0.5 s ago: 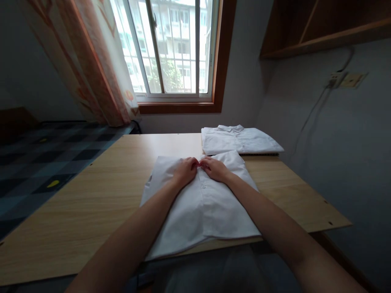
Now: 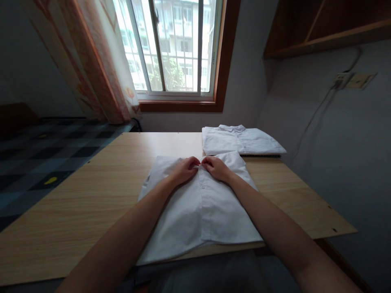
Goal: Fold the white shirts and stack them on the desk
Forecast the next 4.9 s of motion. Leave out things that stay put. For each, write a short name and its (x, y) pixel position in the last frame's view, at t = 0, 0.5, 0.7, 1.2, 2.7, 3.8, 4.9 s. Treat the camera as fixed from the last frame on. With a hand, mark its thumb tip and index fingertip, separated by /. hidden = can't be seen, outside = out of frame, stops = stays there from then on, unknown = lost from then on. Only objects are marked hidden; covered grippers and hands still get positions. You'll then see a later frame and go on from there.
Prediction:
left hand: (195, 169)/(200, 166) (201, 164)/(202, 166) (201, 165)/(201, 167) (203, 167)/(201, 169) (201, 167)/(199, 170) (205, 178)/(204, 177) (185, 169)/(182, 174)
right hand: (204, 165)/(201, 166) (204, 160)/(203, 159) (204, 163)/(201, 162) (204, 170)/(200, 168) (204, 168)/(207, 172) (213, 158)/(214, 159) (224, 148)/(225, 152)

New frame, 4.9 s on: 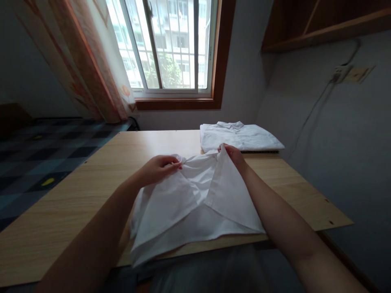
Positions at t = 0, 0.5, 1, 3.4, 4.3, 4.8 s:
white button-up shirt: (199, 202) (193, 206) (197, 205) hidden (180, 183) (183, 181)
left hand: (183, 166)/(180, 172) (169, 164)/(155, 166) (171, 167)/(167, 164) unknown
right hand: (222, 145)/(223, 149) (214, 148)/(215, 152) (227, 158)/(237, 159) unknown

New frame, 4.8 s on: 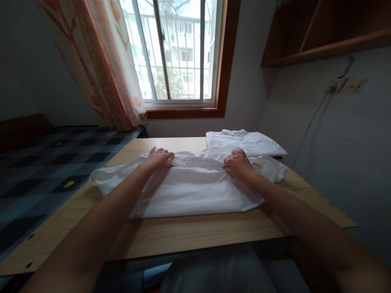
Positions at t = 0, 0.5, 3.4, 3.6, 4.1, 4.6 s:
white button-up shirt: (192, 184) (201, 173) (195, 198) (197, 202) (189, 202) (188, 203)
left hand: (173, 165)/(173, 157) (200, 137)/(200, 137) (194, 127)/(190, 118) (193, 172)/(191, 160) (162, 160)/(157, 166) (151, 172)/(142, 170)
right hand: (225, 166)/(227, 166) (215, 141)/(213, 138) (262, 157)/(259, 155) (266, 156)/(263, 156) unknown

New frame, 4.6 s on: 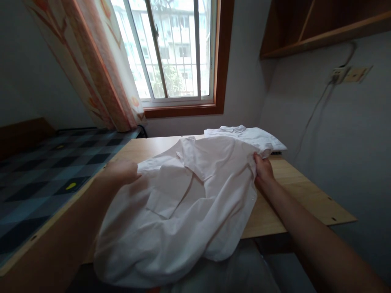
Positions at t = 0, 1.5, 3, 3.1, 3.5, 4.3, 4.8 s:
white button-up shirt: (186, 202) (183, 206) hidden (51, 139) (106, 167) (116, 167) (116, 167)
white collared shirt: (254, 135) (254, 135) (254, 135) (254, 135) (254, 135) (254, 135) (226, 138)
left hand: (148, 172)/(140, 170) (163, 150)/(164, 145) unknown
right hand: (254, 153)/(254, 152) (252, 153)/(255, 148) (252, 150)/(250, 151) (253, 150)/(250, 151) (249, 151)/(246, 153) (227, 157)/(224, 148) (227, 135)/(226, 136)

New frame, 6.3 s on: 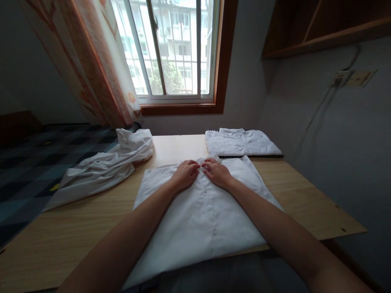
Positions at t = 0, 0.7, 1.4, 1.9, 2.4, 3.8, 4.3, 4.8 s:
left hand: (198, 171)/(201, 168) (199, 169)/(204, 167) (202, 169)/(203, 168) (200, 170)/(203, 169) (203, 171)/(204, 171) (206, 180)/(209, 180) (208, 182)/(208, 181) (210, 183)/(207, 186)
right hand: (205, 171)/(202, 167) (206, 166)/(209, 166) (205, 167)/(208, 168) (206, 171)/(202, 167) (205, 172)/(203, 172) (220, 152)/(220, 154) (218, 153)/(219, 156) (216, 156)/(217, 158)

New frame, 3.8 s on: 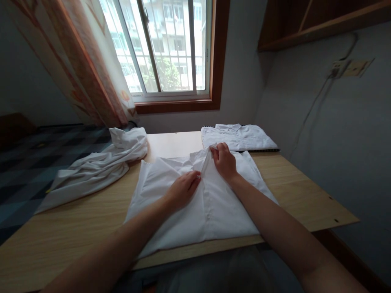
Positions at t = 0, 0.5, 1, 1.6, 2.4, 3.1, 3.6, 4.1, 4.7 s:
white collared shirt: (202, 199) (202, 200) (202, 200) (201, 199) (198, 192) (198, 191) (198, 192) (196, 182) (203, 163)
left hand: (200, 177)/(203, 177) (201, 178)/(202, 178) (203, 180)/(200, 183) (204, 196)/(197, 196) (213, 205)/(208, 206) (210, 205)/(209, 212) (198, 225)/(198, 215) (188, 167)/(187, 175) (179, 157)/(183, 150)
right hand: (213, 148)/(214, 151) (212, 150)/(213, 152) (210, 152)/(211, 154) (218, 145)/(221, 152) (226, 142)/(227, 149) (223, 143)/(225, 150) (223, 144)/(224, 144) (213, 193)/(206, 183) (228, 142)/(223, 144)

